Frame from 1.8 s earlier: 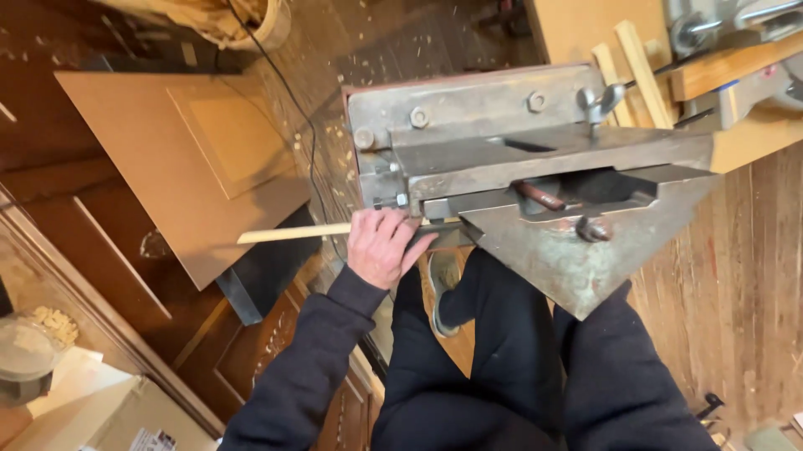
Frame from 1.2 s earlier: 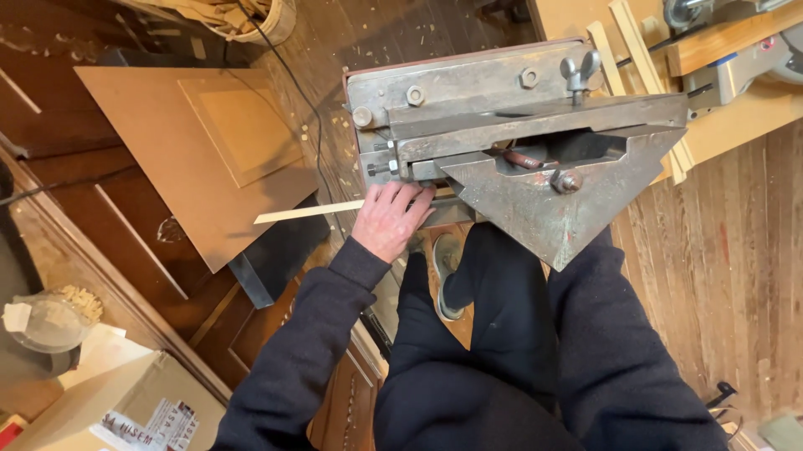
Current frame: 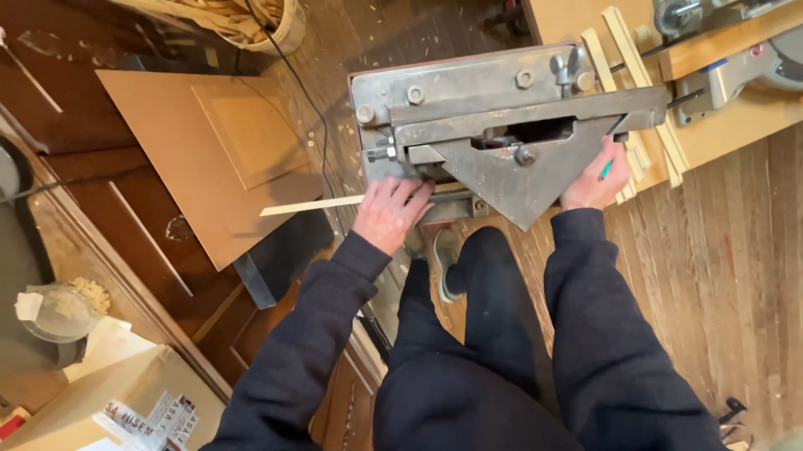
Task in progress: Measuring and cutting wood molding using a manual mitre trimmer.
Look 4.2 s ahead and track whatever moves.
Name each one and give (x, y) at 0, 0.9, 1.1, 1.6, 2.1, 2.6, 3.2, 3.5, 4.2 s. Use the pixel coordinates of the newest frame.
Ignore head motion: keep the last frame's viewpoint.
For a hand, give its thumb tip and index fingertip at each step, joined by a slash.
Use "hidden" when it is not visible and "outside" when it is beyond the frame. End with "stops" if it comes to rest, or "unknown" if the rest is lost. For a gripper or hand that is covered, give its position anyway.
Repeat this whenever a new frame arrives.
teal pencil: (606, 169) (604, 169) (606, 166) (626, 163) (646, 161) (667, 128) (763, 387) outside outside
short wood molding strip: (361, 200) (357, 199) (357, 198) (357, 200) (357, 203) (346, 285) (454, 374) (520, 403) outside
short wood molding strip: (641, 78) (641, 78) (641, 78) (641, 78) (641, 78) (625, 96) (719, 374) outside outside
left hand: (429, 204)/(430, 184) (425, 205)/(429, 184) (426, 202)/(428, 182) (430, 204)/(432, 184) (429, 202)/(424, 189) (378, 279)/(386, 258) (475, 345)/(491, 315) (551, 382)/(572, 343) outside
right hand: (609, 136)/(595, 138) (605, 134)/(584, 132) (609, 136)/(599, 134) (602, 150)/(587, 141) (622, 141)/(628, 137) (633, 133)/(653, 122) (732, 367)/(736, 348) outside outside

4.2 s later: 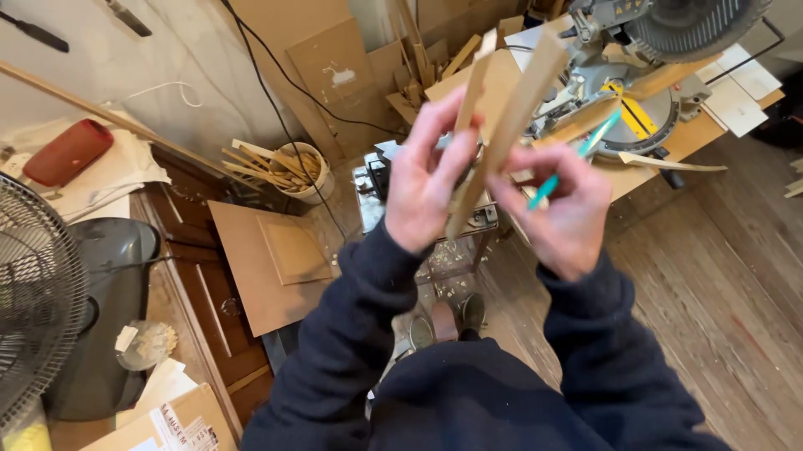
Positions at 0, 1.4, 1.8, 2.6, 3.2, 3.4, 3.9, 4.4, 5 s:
teal pencil: (575, 159) (470, 128) (471, 124) (563, 262) (703, 376) (726, 349) (740, 319) (748, 309) (787, 337)
short wood molding strip: (467, 113) (427, 85) (409, 72) (496, 189) (604, 282) (638, 267) (652, 250) (619, 251) (581, 197)
short wood molding strip: (508, 132) (443, 66) (424, 66) (484, 191) (644, 311) (683, 292) (672, 275) (678, 266) (710, 291)
left hand: (469, 135)/(474, 92) (431, 85)/(426, 43) (439, 72)/(416, 26) (507, 174)/(508, 143) (589, 285)/(587, 280) (618, 278)/(615, 271) (636, 263)/(625, 257) (604, 259)/(595, 243) (570, 205)/(555, 191)
right hand: (494, 179)/(513, 162) (427, 159)/(429, 144) (428, 160)/(428, 141) (512, 278)/(521, 259) (652, 375)/(658, 362) (689, 353)/(684, 343) (700, 332)/(699, 319) (706, 320)/(707, 308) (743, 347)/(744, 334)

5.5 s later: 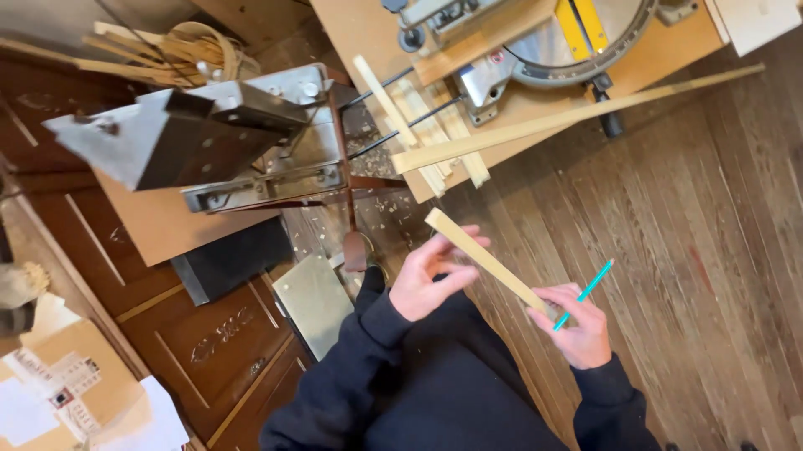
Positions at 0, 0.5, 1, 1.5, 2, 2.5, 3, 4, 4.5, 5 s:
teal pencil: (583, 296) (554, 261) (503, 267) (560, 247) (617, 258) (664, 288) (392, 307) (366, 305) (382, 309) (379, 311)
short wood molding strip: (492, 264) (484, 276) (460, 291) (445, 274) (556, 233) (555, 262) (265, 323) (215, 353) (221, 368) (215, 374)
long wood molding strip: (577, 115) (577, 115) (577, 115) (577, 115) (562, 115) (539, 185) (450, 229) (438, 236) stops
left hand: (474, 281)/(477, 232) (478, 283)/(488, 256) (468, 296)/(473, 279) (390, 288)/(392, 269) (428, 169)/(399, 110) (441, 259)/(433, 251) (211, 347)/(223, 310) (123, 405)/(133, 372) (111, 403)/(144, 407) (116, 409)/(146, 405)
right hand: (530, 311)/(538, 290) (500, 307)/(504, 270) (471, 306)/(467, 276) (529, 272)/(517, 253) (574, 266)/(575, 237) (581, 272)/(590, 257) (329, 310)/(298, 303) (317, 314)/(265, 308) (335, 320)/(281, 314) (328, 324)/(278, 319)

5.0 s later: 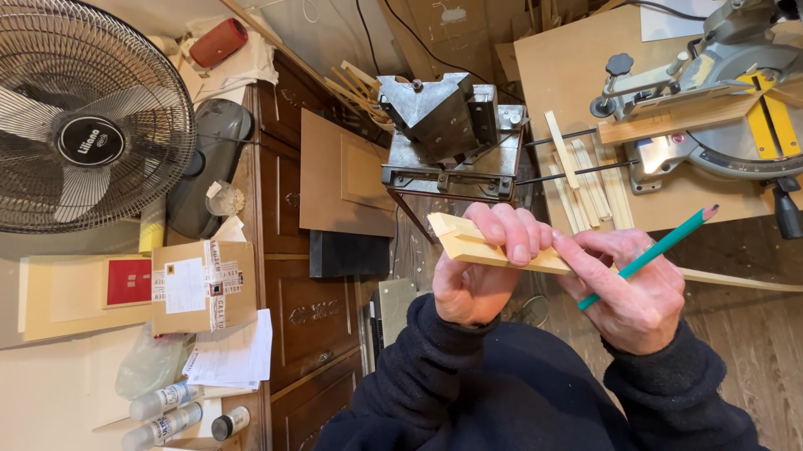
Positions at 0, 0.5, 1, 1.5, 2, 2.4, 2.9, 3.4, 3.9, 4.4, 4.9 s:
teal pencil: (647, 258) (647, 260) (649, 272) (703, 285) (592, 257) (642, 289) (766, 236) (706, 283) (706, 308) (684, 230) (690, 227)
short wood molding strip: (506, 256) (505, 259) (505, 266) (498, 279) (472, 290) (485, 283) (531, 271) (508, 261) (514, 259) (512, 244) (476, 231)
long wood molding strip: (621, 267) (620, 266) (622, 266) (618, 274) (621, 281) (625, 283) (631, 273) (707, 271) (712, 269) (715, 265) (636, 249)
left hand: (466, 239)/(494, 242) (456, 246)/(492, 249) (523, 285)/(519, 218) (534, 300)/(540, 246) (508, 286)/(549, 247) (514, 294)/(543, 240) (528, 278)/(530, 230) (494, 272)/(500, 216) (497, 268)/(499, 216) (497, 250)/(495, 195) (632, 289)/(614, 170)
right hand: (566, 268)/(562, 237) (563, 271)/(559, 239) (557, 267)/(562, 245) (512, 320)/(524, 271) (462, 303)/(459, 271) (468, 332)/(476, 306) (634, 269)/(634, 247) (620, 290)/(649, 260) (623, 277)/(653, 261) (624, 281)/(624, 239) (629, 282)/(629, 242)

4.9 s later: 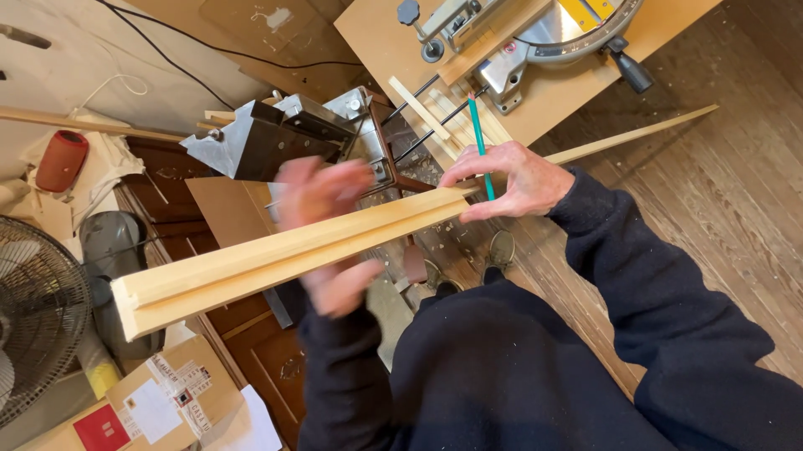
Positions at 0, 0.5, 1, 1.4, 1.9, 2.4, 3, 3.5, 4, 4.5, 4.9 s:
teal pencil: (481, 145) (536, 154) (494, 207) (480, 205) (479, 203) (483, 197) (478, 216) (501, 170) (478, 96) (517, 119) (508, 174)
short wood molding strip: (301, 262) (275, 251) (266, 257) (267, 257) (266, 258) (265, 258) (267, 257) (346, 127) (453, 98) (440, 82) (440, 82)
long wood molding strip: (452, 190) (462, 183) (473, 181) (471, 182) (470, 181) (471, 181) (463, 177) (432, 188) (417, 209) (400, 210) (380, 222)
left hand: (378, 266)/(309, 170) (430, 212)/(411, 177) (426, 216)/(405, 178) (427, 216)/(405, 178) (426, 216)/(406, 179) (426, 216)/(406, 178) (418, 215)/(396, 182) (393, 207)/(386, 189) (403, 227)/(397, 208) (378, 226)/(375, 212) (332, 234)/(332, 224)
right hand: (464, 222)/(444, 188) (544, 195)/(510, 192) (508, 221)/(497, 198) (495, 218)/(485, 195) (493, 218)/(482, 192) (498, 221)/(487, 184) (457, 227)/(458, 198) (475, 158)/(474, 144) (478, 126)/(490, 107) (501, 140)/(497, 132) (498, 179)/(494, 168)

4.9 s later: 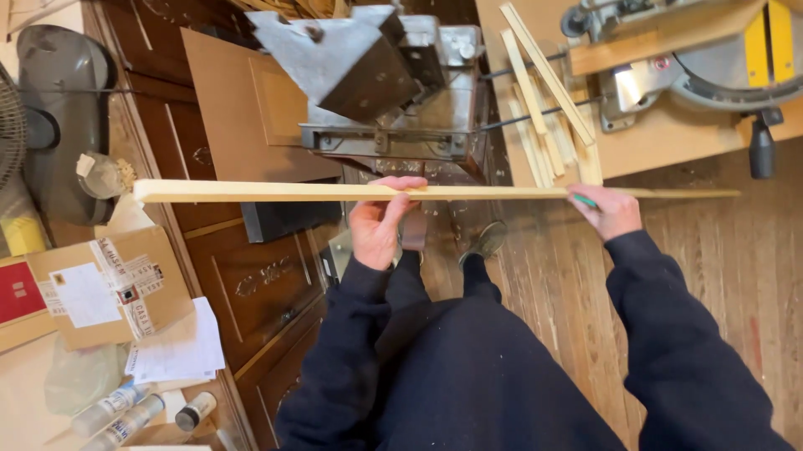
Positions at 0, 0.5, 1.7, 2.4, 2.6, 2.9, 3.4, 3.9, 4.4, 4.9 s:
teal pencil: (585, 200) (545, 159) hidden (492, 103) (481, 103) (491, 161) hidden hidden hidden hidden
long wood molding strip: (442, 193) (403, 126) (363, 121) (359, 118) (362, 118) (358, 119) (362, 123) (364, 126) (369, 128) (361, 123)
left hand: (404, 194)/(407, 182) (297, 132)/(282, 117) (339, 131)/(337, 116) (342, 130)/(338, 117) (341, 130)/(338, 116) (339, 132)/(336, 117) (340, 128)/(339, 110) stops
right hand: (570, 200)/(573, 188) (563, 153)/(543, 131) (447, 118)/(453, 104) (477, 123)/(496, 117) (482, 109)/(474, 85) (499, 119)/(487, 116) (450, 97)/(454, 88) (448, 124)/(456, 113) (454, 135)/(465, 124) (446, 129)/(448, 120)

